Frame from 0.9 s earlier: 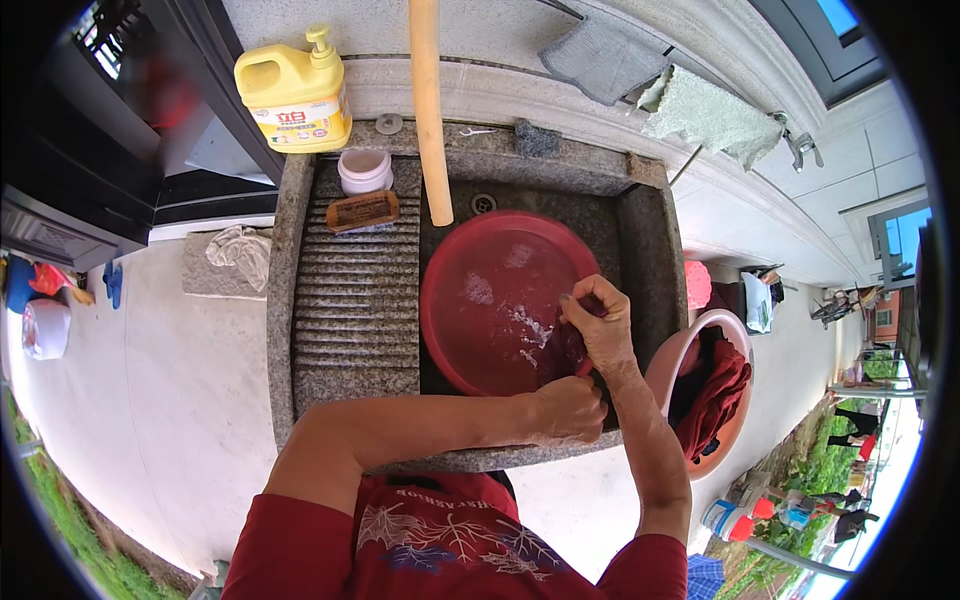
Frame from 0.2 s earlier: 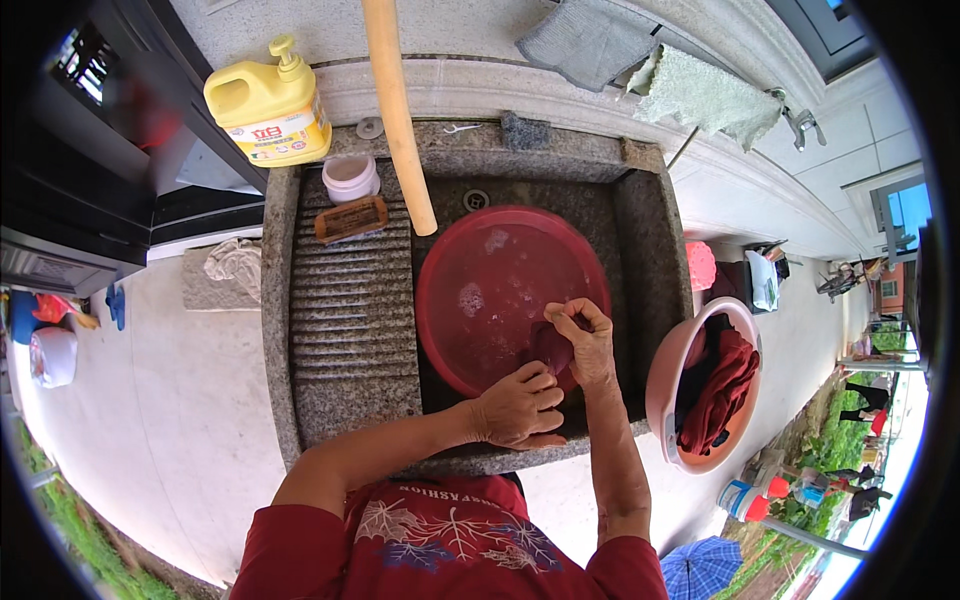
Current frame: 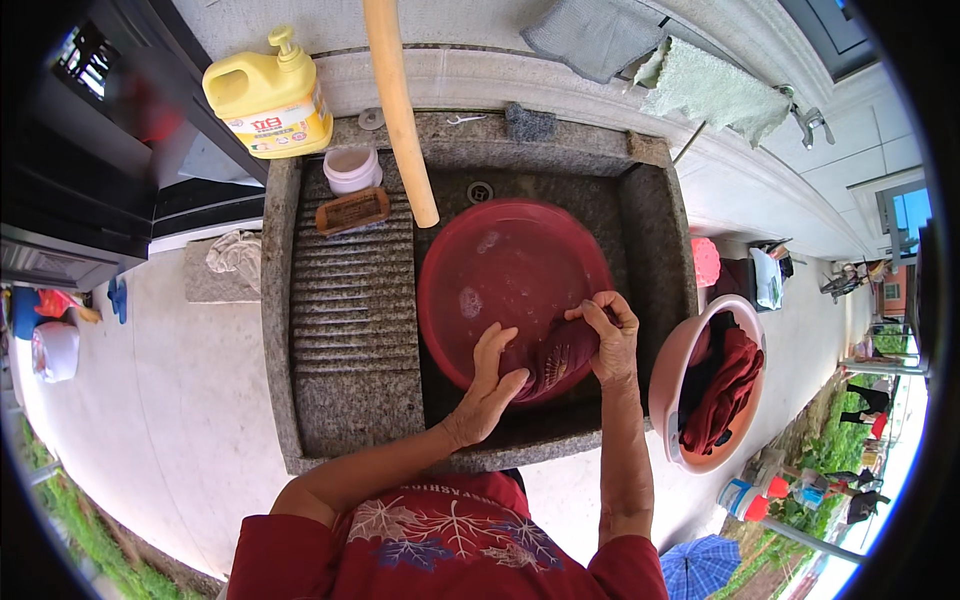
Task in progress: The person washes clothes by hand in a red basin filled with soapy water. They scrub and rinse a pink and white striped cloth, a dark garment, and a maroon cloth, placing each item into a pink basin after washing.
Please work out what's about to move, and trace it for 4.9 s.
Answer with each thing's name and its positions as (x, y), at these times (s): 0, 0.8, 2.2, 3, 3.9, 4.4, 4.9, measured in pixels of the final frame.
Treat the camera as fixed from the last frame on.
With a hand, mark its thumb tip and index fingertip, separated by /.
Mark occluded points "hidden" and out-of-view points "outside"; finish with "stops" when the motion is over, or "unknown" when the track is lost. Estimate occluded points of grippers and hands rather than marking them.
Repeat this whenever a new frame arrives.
maroon cloth: (557, 357) (499, 348) (545, 329) (563, 318) (504, 373) (507, 385) (650, 559)
left hand: (524, 376)/(506, 330) (462, 311)/(470, 307) (581, 381)/(571, 378) (526, 312)/(500, 280) (469, 378)/(488, 331) (479, 383)/(484, 334) (576, 444)/(575, 434)
right hand: (584, 306)/(592, 306) (516, 371)/(533, 368) (539, 276)/(550, 284) (631, 285)/(629, 279) (531, 421)/(551, 379) (484, 457)/(577, 404) (668, 571)/(684, 550)

